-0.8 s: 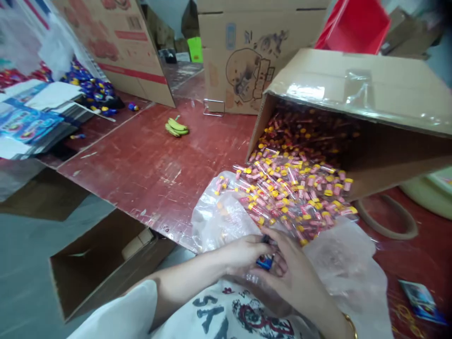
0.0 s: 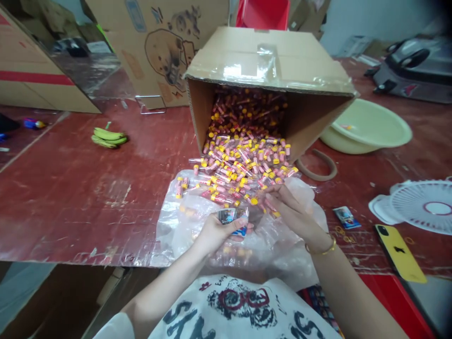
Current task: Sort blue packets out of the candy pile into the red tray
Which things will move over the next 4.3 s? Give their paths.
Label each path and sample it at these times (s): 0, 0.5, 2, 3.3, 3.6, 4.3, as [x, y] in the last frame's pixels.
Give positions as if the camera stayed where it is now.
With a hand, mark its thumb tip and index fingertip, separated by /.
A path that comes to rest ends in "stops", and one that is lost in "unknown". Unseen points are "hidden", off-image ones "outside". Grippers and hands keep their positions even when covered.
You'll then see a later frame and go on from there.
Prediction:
stack of blue packets: [232, 221] [235, 220] [251, 216] [257, 218] [243, 207] [246, 208]
pink candy tube with yellow cap: hidden [260, 196] [267, 215] hidden hidden hidden
left hand: [247, 218]/[248, 220] [254, 226]/[249, 227] [272, 216]/[269, 214] [277, 224]/[263, 217] [261, 209]/[252, 209] [264, 207]/[259, 211]
right hand: [268, 196]/[263, 192] [258, 203]/[257, 190] [255, 237]/[269, 205] outside [304, 218]/[300, 213] [289, 192]/[291, 188]

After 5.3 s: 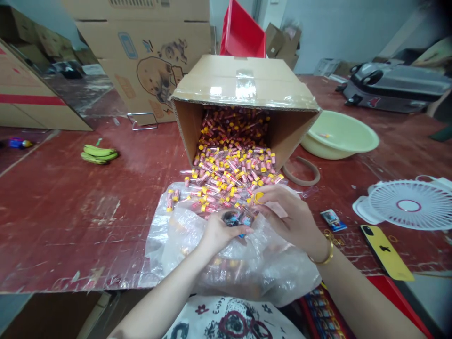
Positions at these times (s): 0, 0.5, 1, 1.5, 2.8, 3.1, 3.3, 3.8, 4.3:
pink candy tube with yellow cap: [254, 201] [254, 214] [257, 219] [259, 220] outside hidden hidden hidden hidden
left hand: [257, 229]/[246, 223] [259, 219]/[259, 223] [260, 222]/[259, 221] [263, 223]/[260, 220] unknown
right hand: [263, 208]/[261, 205] [264, 209]/[262, 211] [247, 238]/[258, 212] [247, 239]/[258, 213] outside unknown

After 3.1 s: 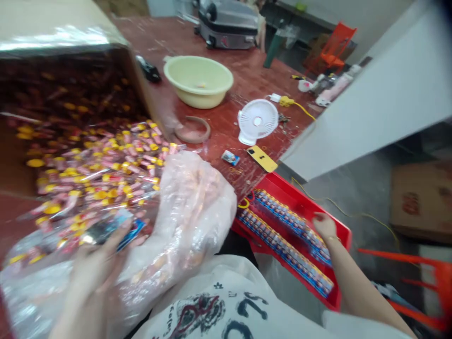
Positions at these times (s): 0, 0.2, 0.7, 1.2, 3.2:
stack of blue packets: hidden [115, 234] [104, 241] [107, 240] [78, 269]
pink candy tube with yellow cap: hidden hidden [131, 184] [72, 208] [101, 246]

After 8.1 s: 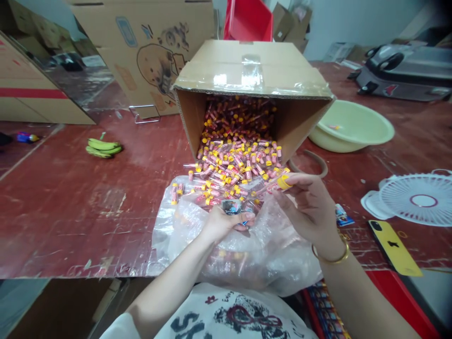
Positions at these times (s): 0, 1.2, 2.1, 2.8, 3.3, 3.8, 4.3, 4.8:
stack of blue packets: [234, 209] [245, 205] [255, 214] [245, 210] [237, 206] [233, 208] [237, 207] [238, 206]
pink candy tube with yellow cap: [275, 186] [262, 206] [322, 219] outside hidden hidden hidden hidden
pink candy tube with yellow cap: hidden hidden hidden hidden hidden [262, 180] [254, 187] [254, 196]
left hand: [255, 214]/[251, 215] [262, 207]/[262, 206] [263, 205]/[264, 207] unknown
right hand: [277, 198]/[286, 185] [249, 225]/[265, 200] [333, 221]/[331, 219] outside [315, 217]/[311, 213] [254, 189]/[255, 174] [255, 196]/[258, 186] [258, 201]/[260, 193]

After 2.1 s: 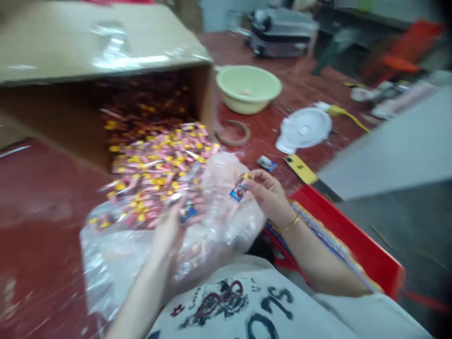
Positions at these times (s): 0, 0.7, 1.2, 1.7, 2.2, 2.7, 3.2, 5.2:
stack of blue packets: [186, 211] [174, 213] [164, 214] [162, 217] [162, 216] [162, 214] [166, 213] [177, 206]
pink candy tube with yellow cap: [242, 184] [361, 263] hidden hidden hidden hidden hidden hidden
pink candy tube with yellow cap: hidden hidden hidden [184, 172] [161, 189] [170, 196] [183, 201] hidden
right hand: [248, 181]/[249, 179] [358, 248]/[359, 249] [240, 183]/[237, 181] [180, 185]/[174, 170] [168, 197]/[164, 186] [174, 200]/[178, 190] [180, 230]/[180, 196] [338, 209]/[335, 207]

